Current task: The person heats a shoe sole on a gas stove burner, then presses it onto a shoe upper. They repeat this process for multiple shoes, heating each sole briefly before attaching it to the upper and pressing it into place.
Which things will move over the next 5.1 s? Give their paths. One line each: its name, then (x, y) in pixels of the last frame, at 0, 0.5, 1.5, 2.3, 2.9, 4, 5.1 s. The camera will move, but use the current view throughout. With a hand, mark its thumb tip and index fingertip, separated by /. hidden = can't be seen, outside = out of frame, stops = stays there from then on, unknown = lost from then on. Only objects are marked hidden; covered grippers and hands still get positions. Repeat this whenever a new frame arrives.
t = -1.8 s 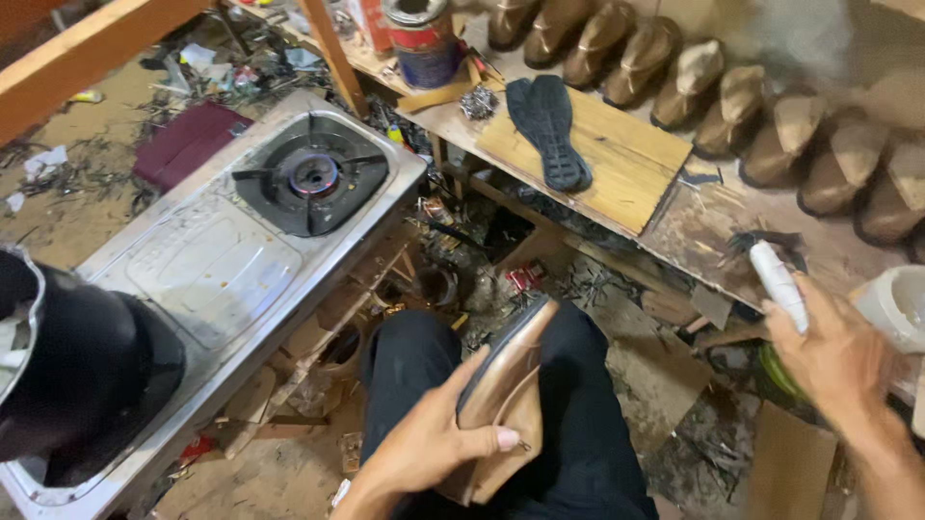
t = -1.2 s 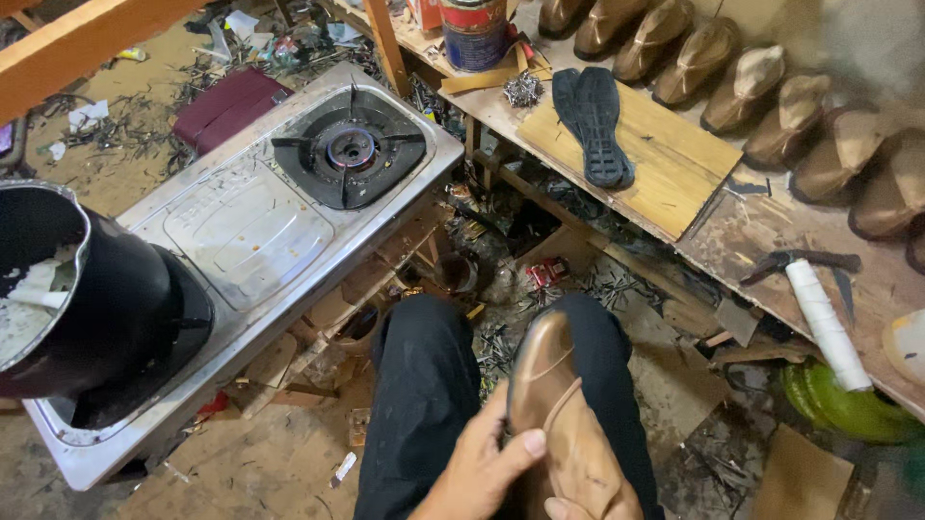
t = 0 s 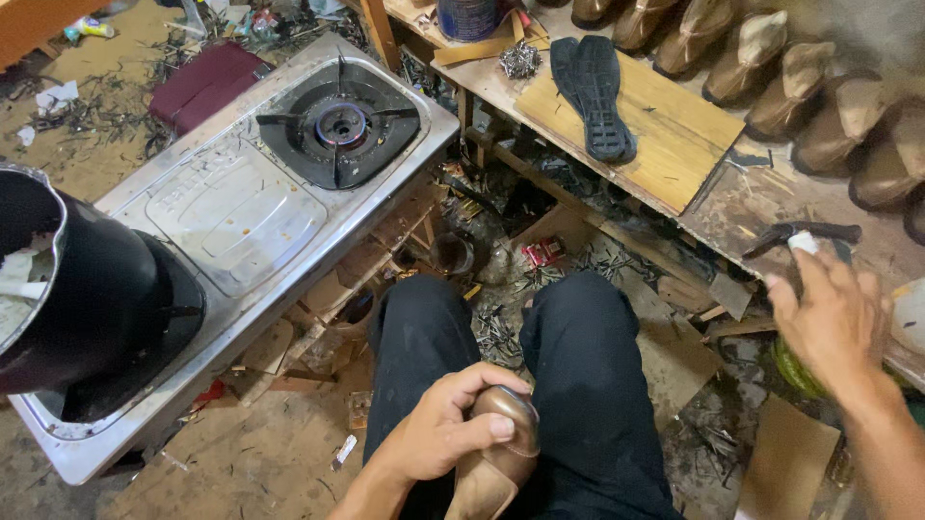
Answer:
hammer with white handle: (805, 248) (725, 385) outside (675, 475) (681, 463) (687, 390) (828, 295)
brown shoe on a last: (494, 451) (480, 463) outside (479, 459) (494, 480) (493, 467) (536, 425)
left hand: (508, 426)/(523, 393) (511, 415)/(535, 394) outside (495, 378)/(537, 375) (523, 400)/(558, 406) (492, 378)/(527, 379) (508, 396)/(494, 335)
right hand: (771, 284)/(803, 257) (721, 376)/(722, 313) outside (613, 489)/(624, 461) (606, 469)/(618, 461) (625, 400)/(639, 406) (556, 488)/(567, 442)

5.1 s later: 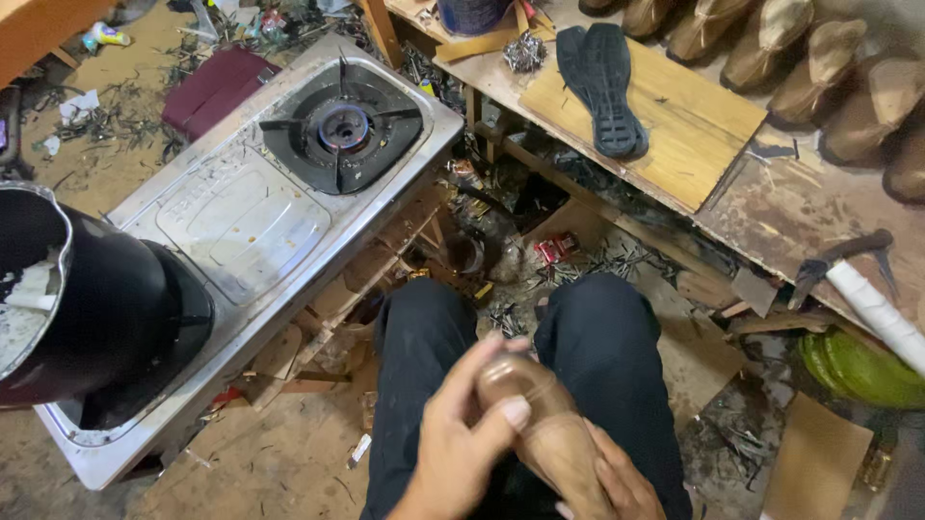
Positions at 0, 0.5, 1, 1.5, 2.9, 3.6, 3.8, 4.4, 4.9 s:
brown shoe on a last: (546, 433) (553, 448) (571, 434) (575, 425) outside outside stops
brown shoe on a last: hidden hidden hidden hidden outside outside outside (610, 146) (534, 389)
left hand: (513, 408)/(499, 342) (518, 424)/(516, 376) (480, 348)/(493, 317) (475, 339)/(487, 314) (458, 304)/(450, 295) (465, 306)/(454, 300) (465, 304)/(453, 299) (460, 299)/(451, 284) (445, 368)/(454, 302)
right hand: (568, 498)/(578, 451) (557, 492)/(552, 422) (608, 494)/(580, 433) (635, 492)/(620, 421) outside outside outside (690, 176)/(686, 110) (635, 453)/(610, 423)

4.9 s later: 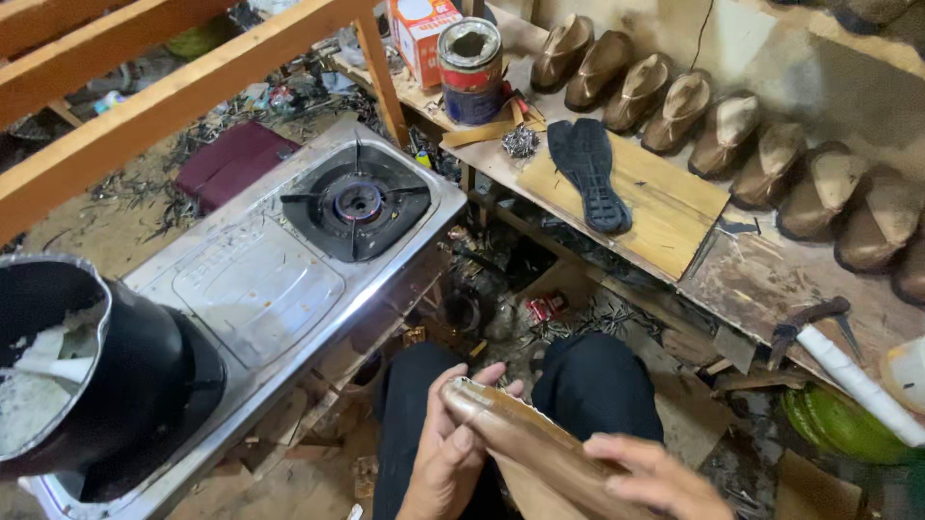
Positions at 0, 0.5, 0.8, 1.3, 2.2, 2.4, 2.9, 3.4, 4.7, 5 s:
brown shoe on a last: (542, 451) (531, 433) (533, 358) (376, 170) (358, 165) (397, 176) (456, 395) (492, 428) (618, 497) hidden
black rubber sole: (597, 175) (597, 175) (597, 175) (597, 175) (597, 175) (597, 175) (597, 175) (597, 175) (597, 175) (590, 154)
left hand: (463, 432)/(464, 367) (473, 397)/(450, 385) (442, 358)/(432, 338) (417, 335)/(406, 338) (427, 329)/(414, 337) (426, 328)/(412, 335) (419, 407)/(436, 343) (478, 428)/(462, 380) (599, 512)/(600, 464) (581, 487)/(587, 433)
right hand: (639, 513)/(613, 483) (587, 497)/(595, 440) (566, 373)/(572, 336) (407, 176)/(415, 160) (379, 163)/(386, 145) (415, 168)/(423, 152) (511, 381)/(485, 374) (589, 519)/(568, 460) (595, 280)/(601, 256) (586, 214)/(596, 185)

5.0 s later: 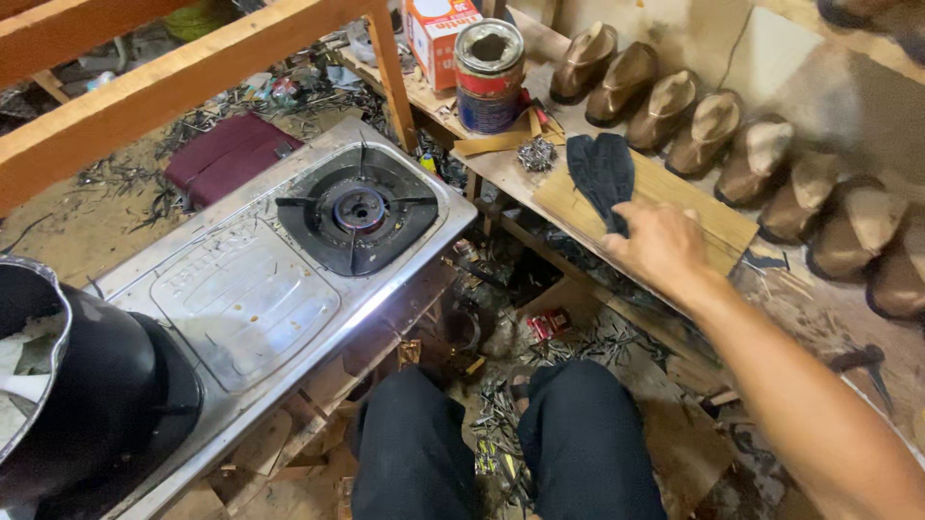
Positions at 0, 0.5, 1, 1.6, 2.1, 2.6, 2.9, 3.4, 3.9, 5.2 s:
black rubber sole: (614, 176) (458, 405) (456, 431) (442, 386) (383, 328) (399, 187) (356, 215) (323, 201) (366, 188) (660, 438)
left hand: outside/(597, 476) (475, 403)/(479, 369) (478, 438)/(491, 425) (466, 412)/(480, 399) (407, 348)/(427, 361) (345, 284)/(316, 245) (347, 251)/(329, 227) (298, 244)/(277, 236) (382, 302)/(358, 262) outside/(494, 444)
right hand: (607, 240)/(618, 209) (566, 392)/(543, 363) (545, 414)/(551, 422) (484, 434)/(489, 389) (415, 357)/(420, 308) (423, 202)/(442, 200) (371, 226)/(382, 214) (387, 202)/(381, 182) (393, 200)/(404, 197) (681, 454)/(659, 417)

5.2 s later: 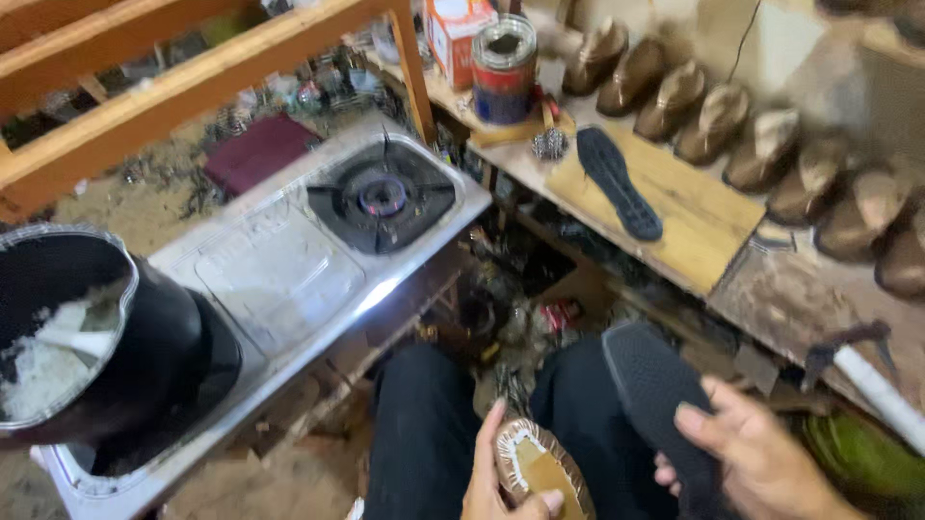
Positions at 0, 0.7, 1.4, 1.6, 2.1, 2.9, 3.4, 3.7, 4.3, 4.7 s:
brown shoe on a last: (542, 471) (536, 494) (538, 488) (541, 490) outside outside outside outside outside outside
black rubber sole: (668, 412) outside outside outside outside outside outside outside outside outside
left hand: (544, 485)/(508, 412) (501, 469)/(537, 443) (538, 510)/(536, 451) outside/(529, 457) outside/(518, 488) outside outside outside outside outside
right hand: (687, 421)/(667, 389) outside outside outside outside outside outside outside outside outside

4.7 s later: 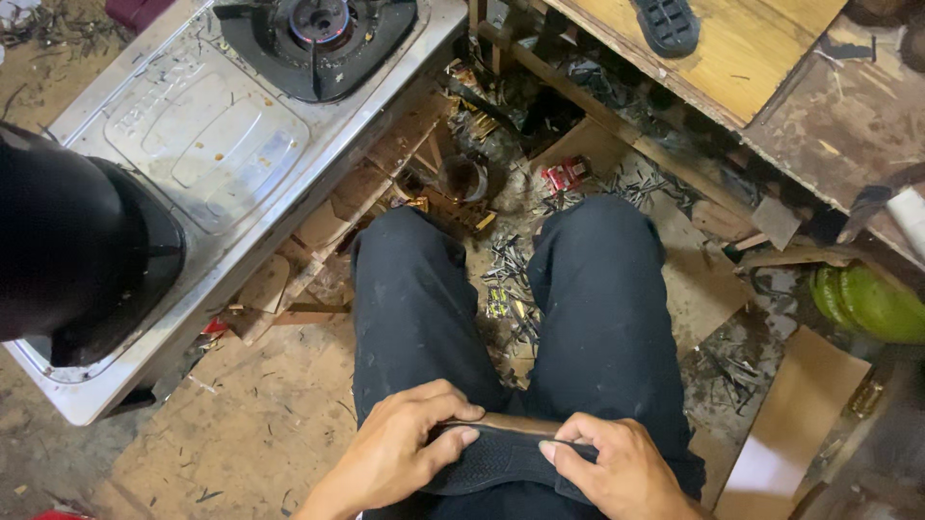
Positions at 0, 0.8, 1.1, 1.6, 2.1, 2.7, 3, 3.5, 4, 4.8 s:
brown shoe on a last: (513, 430) (535, 341) (529, 311) (542, 294) (541, 288) (545, 334) (557, 348) (548, 388) (539, 402) (524, 419)
black rubber sole: (503, 459) (550, 384) (545, 359) (546, 346) (546, 332) (556, 368) (551, 382) (550, 419) (542, 426) (522, 439)
left hand: (472, 436)/(476, 415) (488, 397)/(472, 368) (514, 392)/(506, 360) (533, 322)/(522, 307) (536, 310)/(520, 274) (552, 373)/(552, 301) (560, 377)/(547, 339) (560, 435)/(544, 386) (548, 450)/(552, 391) (535, 457)/(528, 415)
right hand: (548, 450)/(559, 443) (587, 398)/(594, 333) (564, 338)/(569, 307) (564, 340)/(576, 316) (560, 325)/(572, 309) (575, 372)/(584, 347) (572, 391)/(592, 362) (565, 430)/(591, 407) (547, 443)/(579, 417) (529, 444)/(561, 425)

